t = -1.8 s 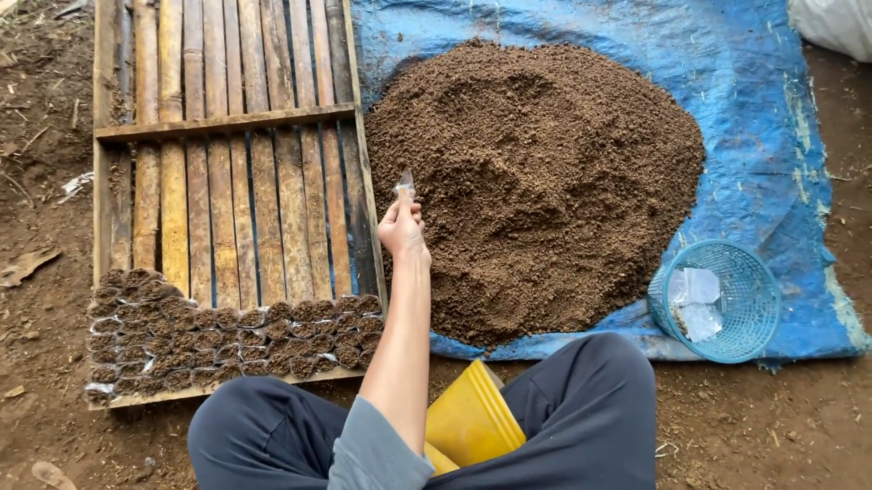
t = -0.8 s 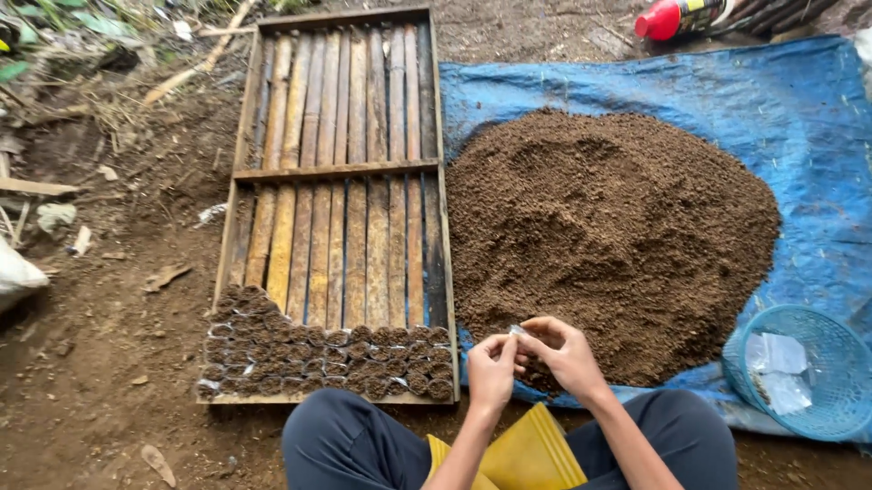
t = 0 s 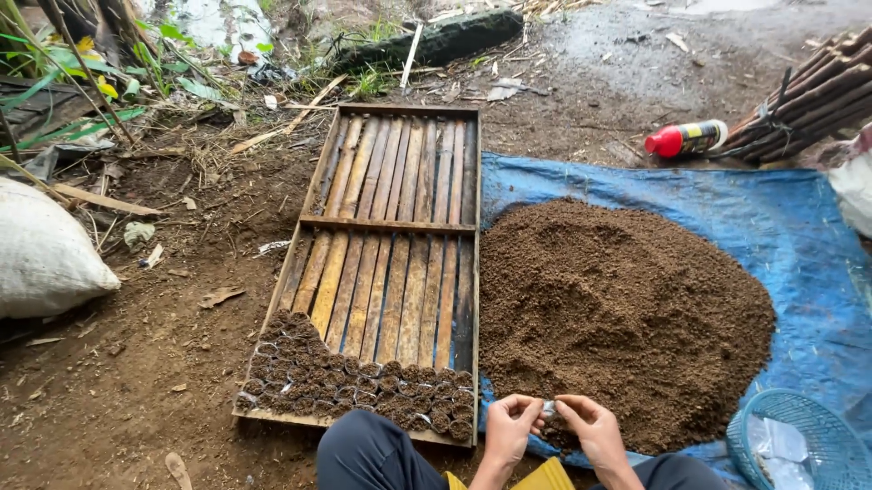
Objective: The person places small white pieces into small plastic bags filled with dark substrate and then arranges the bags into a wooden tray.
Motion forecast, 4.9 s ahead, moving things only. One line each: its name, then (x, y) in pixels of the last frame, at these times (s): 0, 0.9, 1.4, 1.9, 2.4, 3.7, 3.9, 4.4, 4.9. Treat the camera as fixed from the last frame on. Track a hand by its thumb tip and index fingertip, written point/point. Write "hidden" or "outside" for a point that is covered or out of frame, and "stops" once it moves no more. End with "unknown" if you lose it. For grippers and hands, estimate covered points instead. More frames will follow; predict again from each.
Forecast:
left hand: (543, 400)/(545, 407) (545, 409)/(545, 418) (550, 409)/(551, 416) (542, 402)/(544, 408) (540, 397)/(542, 405) (545, 397)/(546, 404) (548, 399)/(546, 410) (542, 398)/(544, 398) (541, 396)/(540, 389)

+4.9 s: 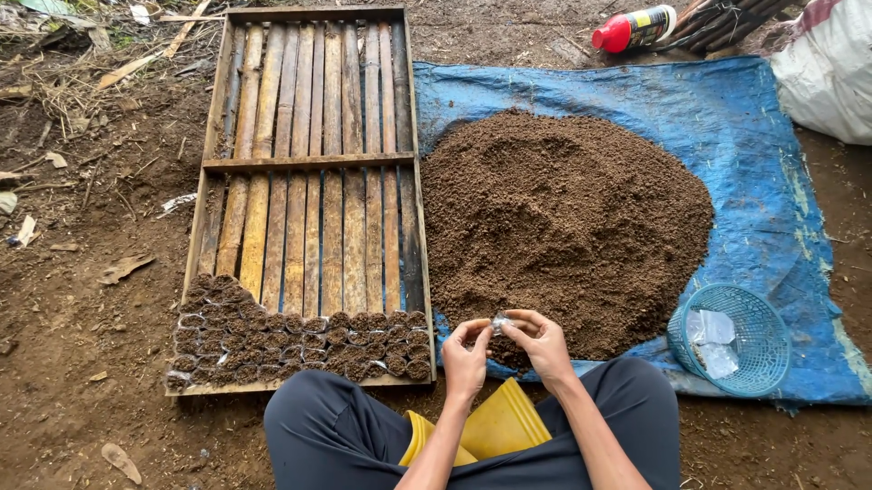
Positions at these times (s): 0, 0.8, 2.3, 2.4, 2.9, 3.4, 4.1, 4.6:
right hand: (498, 327)/(504, 310) (504, 317)/(503, 342) (508, 320)/(510, 318) (509, 321)/(512, 311) (507, 323)/(507, 329) (496, 336)/(498, 341) (497, 329)/(500, 322) (499, 329)/(496, 323)

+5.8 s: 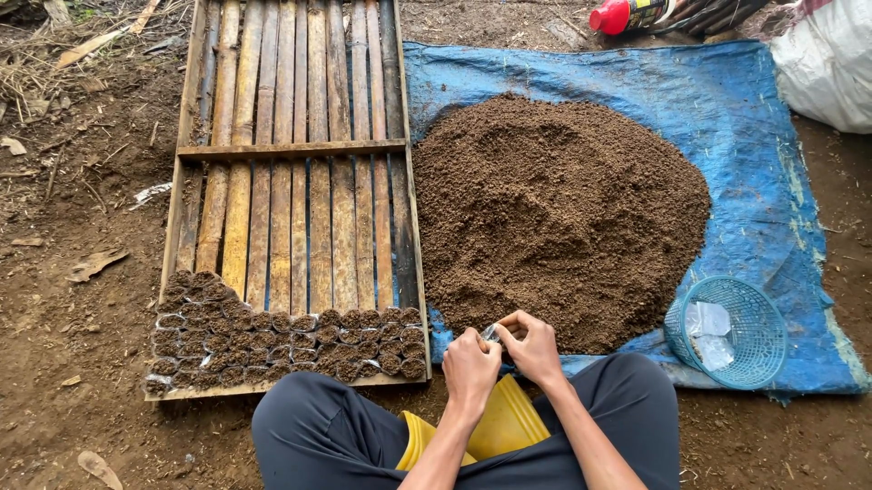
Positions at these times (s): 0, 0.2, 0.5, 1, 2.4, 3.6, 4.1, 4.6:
small clear plastic bag: (490, 336) (486, 339) (490, 337) (486, 327) (491, 302) stops
left hand: (482, 346)/(483, 353) (487, 336)/(480, 341) (485, 333)/(486, 333) (478, 324)/(480, 322) (495, 301)/(498, 301) (489, 303)/(495, 297) (490, 304)/(491, 283) (491, 297)/(495, 273)
right hand: (496, 327)/(496, 329) (492, 330)/(493, 333) (493, 328)/(496, 331) (490, 291)/(507, 260) (541, 248)/(533, 272) (514, 258)/(491, 270) (506, 302)/(506, 302) (505, 299)/(508, 295)

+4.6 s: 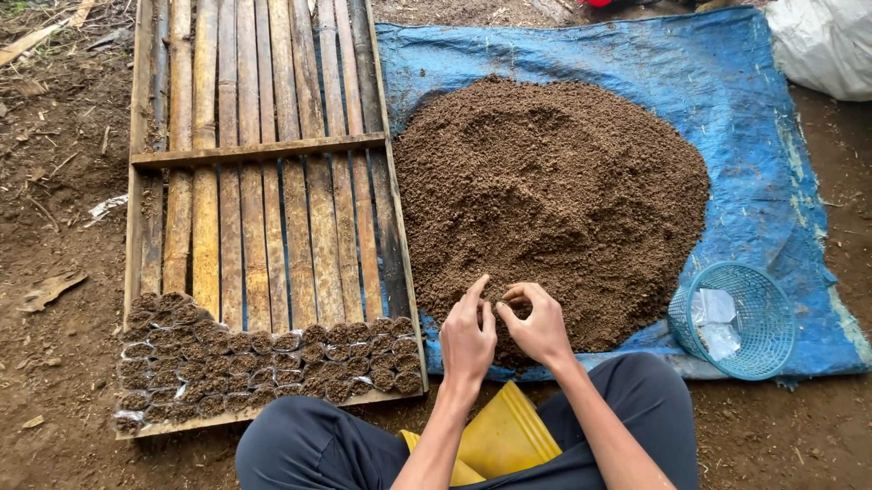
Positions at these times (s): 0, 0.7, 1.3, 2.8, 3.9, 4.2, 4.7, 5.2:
small clear plastic bag: (492, 309) (486, 310) (480, 312) (473, 312) stops
left hand: (486, 307)/(489, 280) (480, 313)/(476, 293) (476, 315)/(479, 325) (470, 316)/(476, 326) (472, 319)/(475, 328) (471, 317)/(474, 327) (478, 317)/(480, 332) (471, 316)/(474, 324)
right hand: (501, 306)/(505, 301) (494, 307)/(493, 302) (487, 305)/(485, 298) (530, 250)/(521, 274) (482, 296)/(481, 288) (482, 308)/(479, 299) (487, 303)/(485, 295) (484, 307)/(484, 294)

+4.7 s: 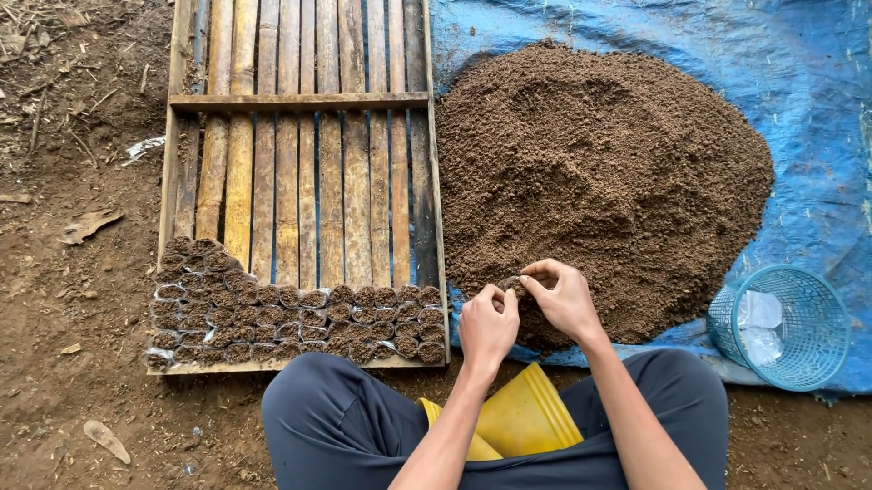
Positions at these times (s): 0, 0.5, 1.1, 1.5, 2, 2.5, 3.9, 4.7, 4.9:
left hand: (511, 294)/(511, 310) (505, 292)/(507, 301) (501, 290)/(501, 295) (506, 289)/(495, 281) (501, 287)/(498, 284) stops
right hand: (521, 280)/(520, 272) (519, 284)/(519, 271) (522, 286)/(522, 280) (513, 292)/(518, 278) (524, 280)/(522, 274) (531, 298)/(522, 277) (521, 285)/(520, 282) (519, 294)/(522, 295) (520, 293)/(521, 293)

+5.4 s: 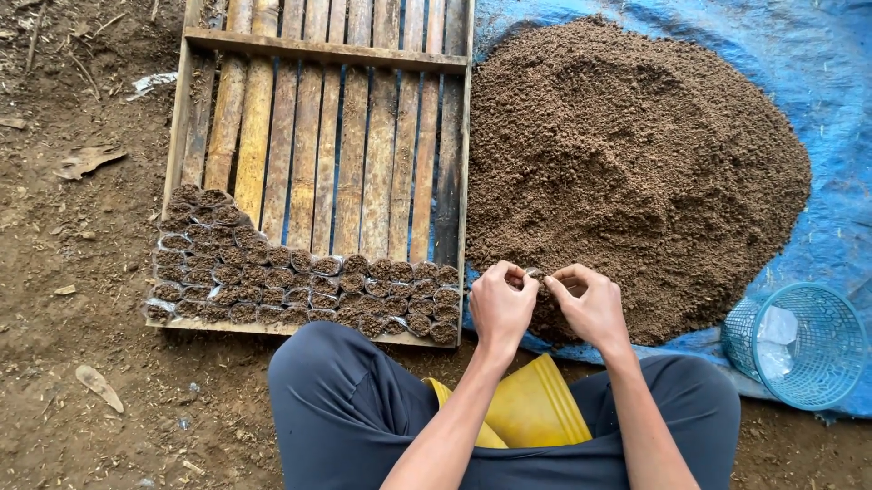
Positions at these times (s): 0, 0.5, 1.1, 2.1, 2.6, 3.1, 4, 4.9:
small clear plastic bag: (535, 278) (536, 278) (496, 254) (448, 256) stops
left hand: (526, 280)/(525, 282) (529, 278)/(529, 280) (484, 253)/(485, 255) (436, 250)/(439, 251) (429, 252)/(438, 252) (438, 266)/(439, 257) (432, 244)/(437, 244) (444, 239)/(454, 234)
right hand: (548, 283)/(549, 279) (547, 281)/(546, 279) (507, 258)/(507, 258) (460, 257)/(463, 259) (465, 251)/(465, 246) (469, 257)/(456, 253) (458, 254)/(454, 240) (489, 233)/(482, 228)

